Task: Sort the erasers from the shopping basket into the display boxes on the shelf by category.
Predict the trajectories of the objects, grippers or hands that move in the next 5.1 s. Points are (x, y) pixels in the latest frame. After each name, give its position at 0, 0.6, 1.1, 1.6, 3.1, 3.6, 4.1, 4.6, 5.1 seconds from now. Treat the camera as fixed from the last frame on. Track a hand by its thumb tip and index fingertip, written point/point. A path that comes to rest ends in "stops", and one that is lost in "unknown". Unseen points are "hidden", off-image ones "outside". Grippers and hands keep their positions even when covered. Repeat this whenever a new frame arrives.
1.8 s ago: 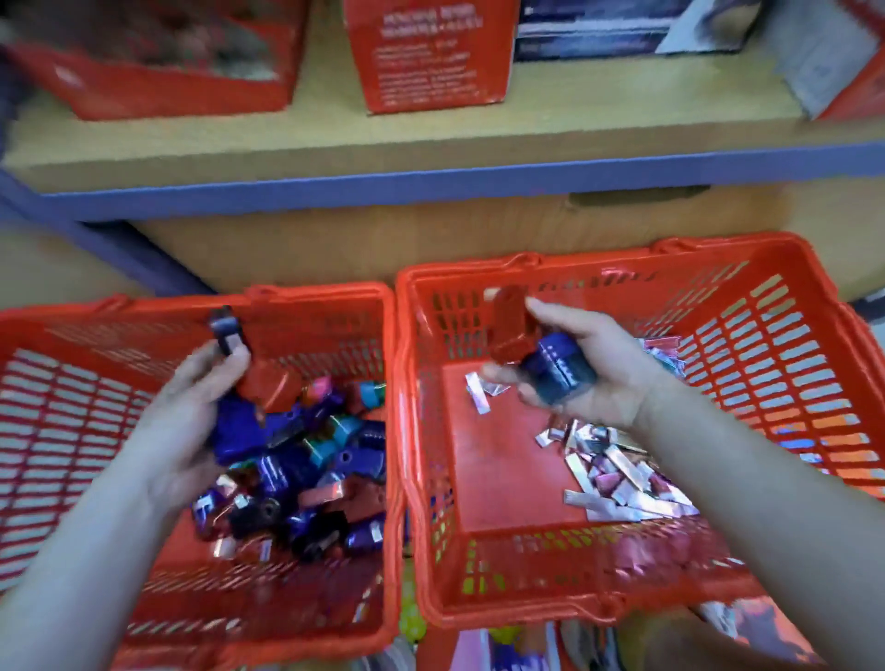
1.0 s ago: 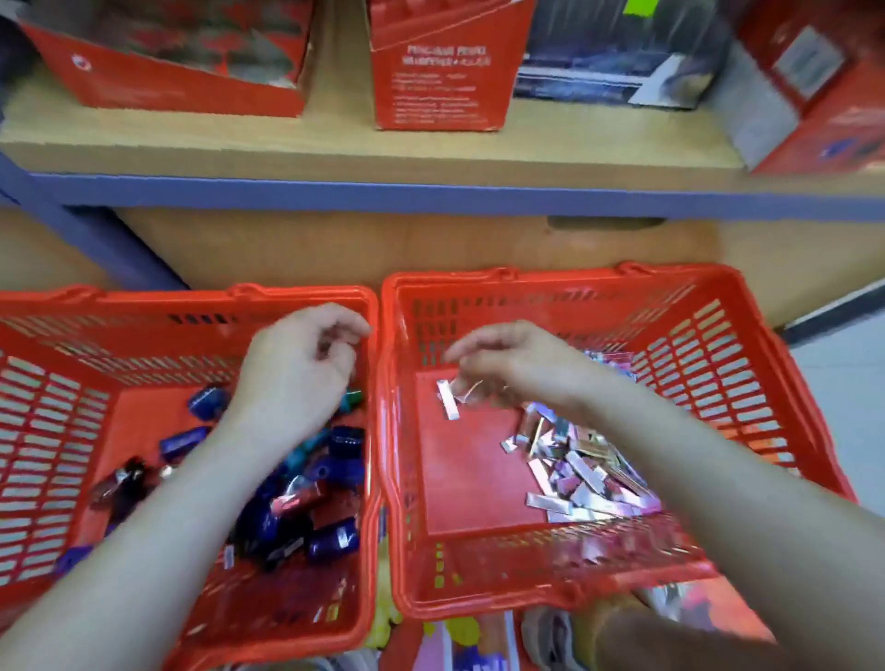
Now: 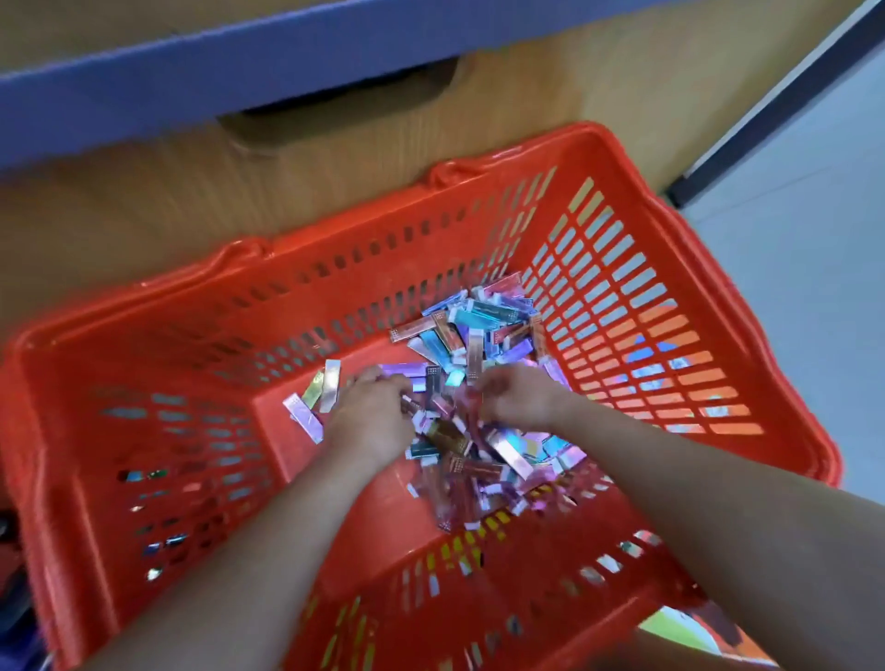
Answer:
bunch of slim colourful erasers: hidden (431, 389) (506, 362) (521, 380) hidden hidden hidden hidden hidden
left hand: (402, 409)/(412, 378) (415, 436)/(397, 361) (405, 430)/(404, 403) (406, 374)/(411, 376) unknown
right hand: (482, 407)/(474, 392) (447, 419)/(434, 372) (495, 374)/(500, 377) (508, 387)/(506, 377) unknown

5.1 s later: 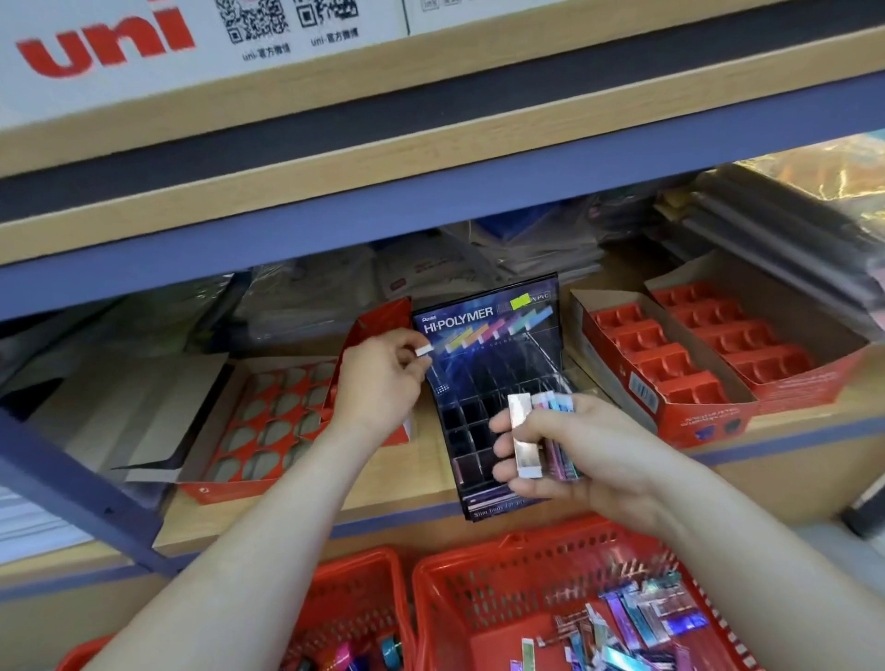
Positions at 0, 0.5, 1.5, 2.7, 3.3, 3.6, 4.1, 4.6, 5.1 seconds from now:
bunch of slim colourful erasers: (549, 434) (562, 412) (592, 392) (603, 393) (604, 385) (593, 388) hidden hidden hidden
slim blue eraser: (423, 353) (440, 372) (451, 393) stops
slim brown eraser: (524, 434) (515, 404) (451, 372) (461, 381) stops
slim dark red eraser: hidden hidden hidden (475, 342) (482, 363) (481, 368) (479, 377) stops
slim teal eraser: hidden hidden hidden (595, 391) (579, 375) (564, 378) (471, 329) (498, 363) (507, 380)
slim blue eraser: hidden hidden hidden (610, 394) (624, 390) (614, 394) (615, 388) (609, 383) (586, 378)
left hand: (427, 355)/(429, 343) (439, 368)/(439, 337) (441, 357)/(446, 342) (458, 326)/(464, 319) (482, 354)/(479, 346) (500, 326)/(503, 339) (454, 311)/(454, 305) (496, 333)/(493, 333) (503, 353)/(498, 337)
right hand: (512, 434)/(487, 431) (509, 405)/(502, 405) (554, 379)/(539, 378) (566, 384)/(560, 361) (578, 368)/(569, 369) (567, 385)/(560, 376) (588, 366)/(567, 362) (600, 362)/(575, 377) (585, 377)/(573, 371)

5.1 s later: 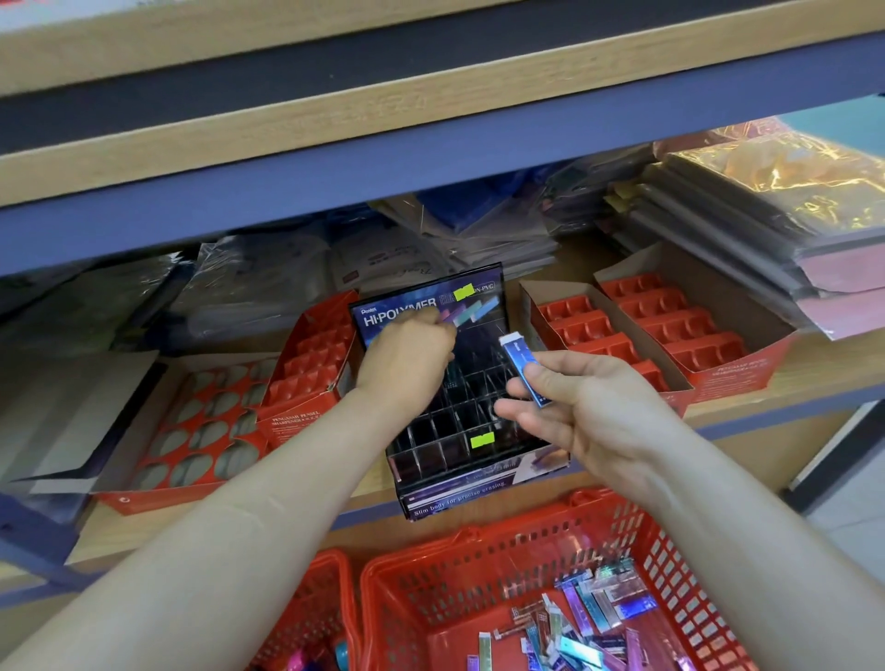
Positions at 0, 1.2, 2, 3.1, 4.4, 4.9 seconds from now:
slim teal eraser: (454, 374) (447, 355) stops
slim blue eraser: (526, 369) (401, 346) (392, 381) (396, 361) stops
left hand: (448, 346)/(443, 330) (393, 319)/(402, 315) (386, 361)/(383, 350) outside outside unknown
right hand: (522, 369)/(513, 363) (522, 407)/(510, 368) (514, 417)/(514, 414) outside outside outside

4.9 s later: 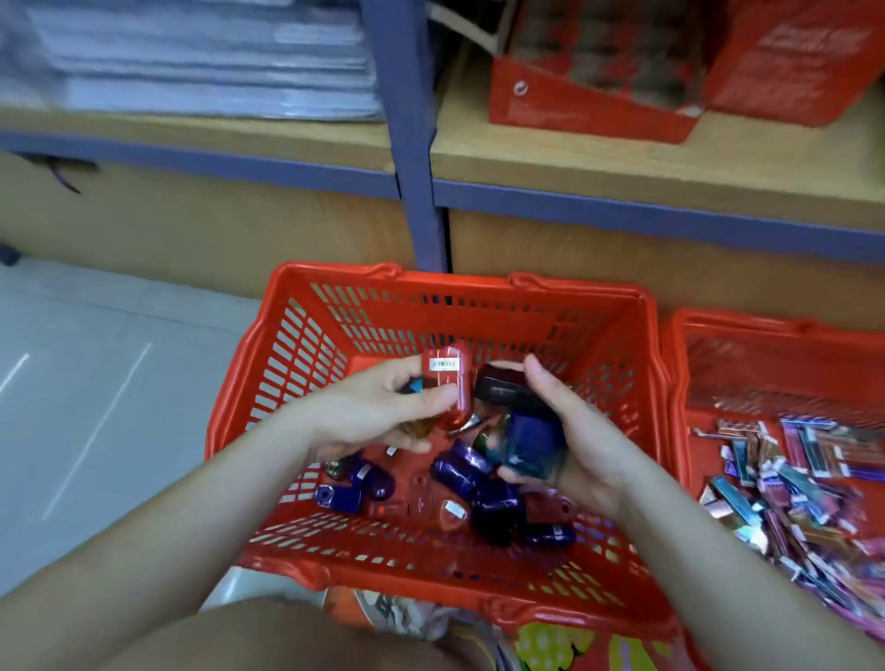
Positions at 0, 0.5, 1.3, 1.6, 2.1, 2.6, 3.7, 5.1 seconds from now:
narrow red display box: (788, 55) (788, 55) (788, 55) (788, 55) outside outside stops
red eraser with barcode label: (504, 421) (776, 15) outside outside outside outside outside outside
dark blue sharpener: (532, 443) outside outside outside outside outside outside outside
black swivel-cover eraser: (509, 389) outside outside outside outside outside outside outside
right hand: (519, 364)/(485, 375) outside/(810, 76) unknown

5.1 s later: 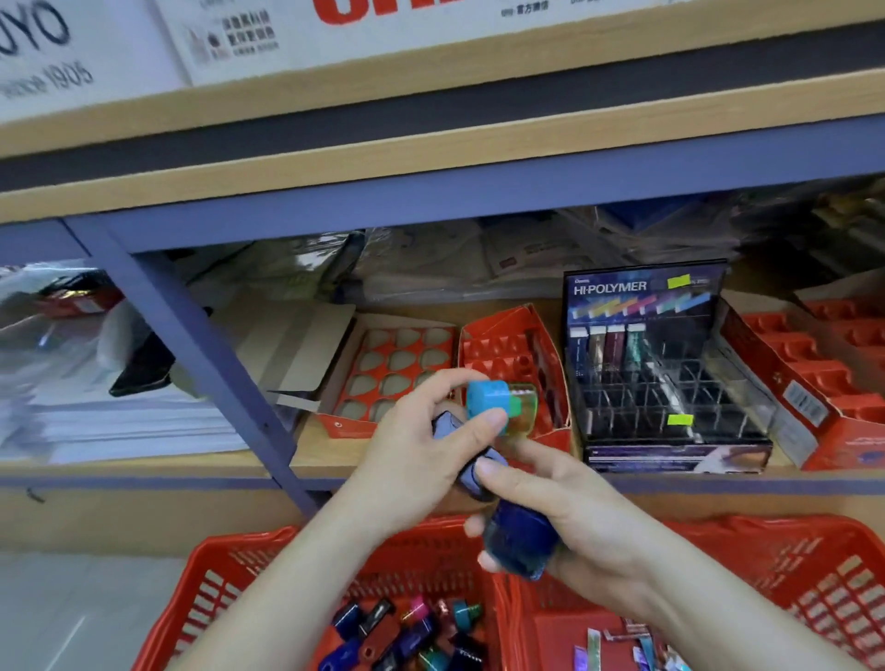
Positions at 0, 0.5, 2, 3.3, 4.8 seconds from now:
green sharpener with teal cap: (501, 405) (342, 380) (334, 407) stops
dark blue sharpener: (521, 540) (543, 555) (770, 431) (519, 395) (345, 381)
black swivel-cover eraser: (470, 457) (482, 490) (659, 457) (611, 477) (597, 397)
left hand: (502, 410)/(496, 379) (357, 390)/(348, 349) (718, 449)/(701, 420) (509, 383)/(503, 367) (614, 403)/(594, 367)
right hand: (473, 470)/(454, 442) (484, 500)/(470, 509) (791, 380)/(712, 419) (586, 393)/(544, 422) (645, 380)/(608, 392)

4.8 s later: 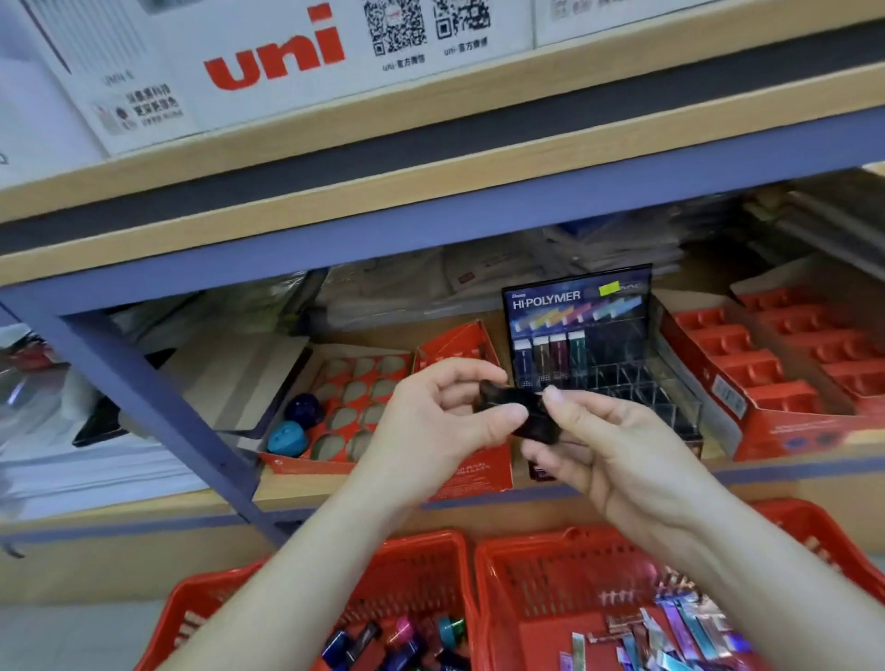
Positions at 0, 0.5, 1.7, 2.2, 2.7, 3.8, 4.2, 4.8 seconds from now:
black swivel-cover eraser: (520, 411) (697, 336) (766, 362) (766, 362) hidden hidden hidden hidden
pair of bright blue erasers: hidden hidden hidden hidden hidden outside (289, 660) (291, 583)
handful of dark blue sharpeners: hidden hidden hidden hidden outside outside (331, 665) (338, 642)
left hand: (521, 419)/(507, 385) (734, 336)/(699, 301) (802, 331)/(810, 328) (260, 656)/(283, 647) outside (305, 665)/outside unknown
right hand: (546, 395)/(520, 408) (813, 438)/(800, 389) (852, 391)/(819, 367) (449, 668)/(427, 652) outside outside (327, 593)/(305, 615) (341, 554)/(303, 584)

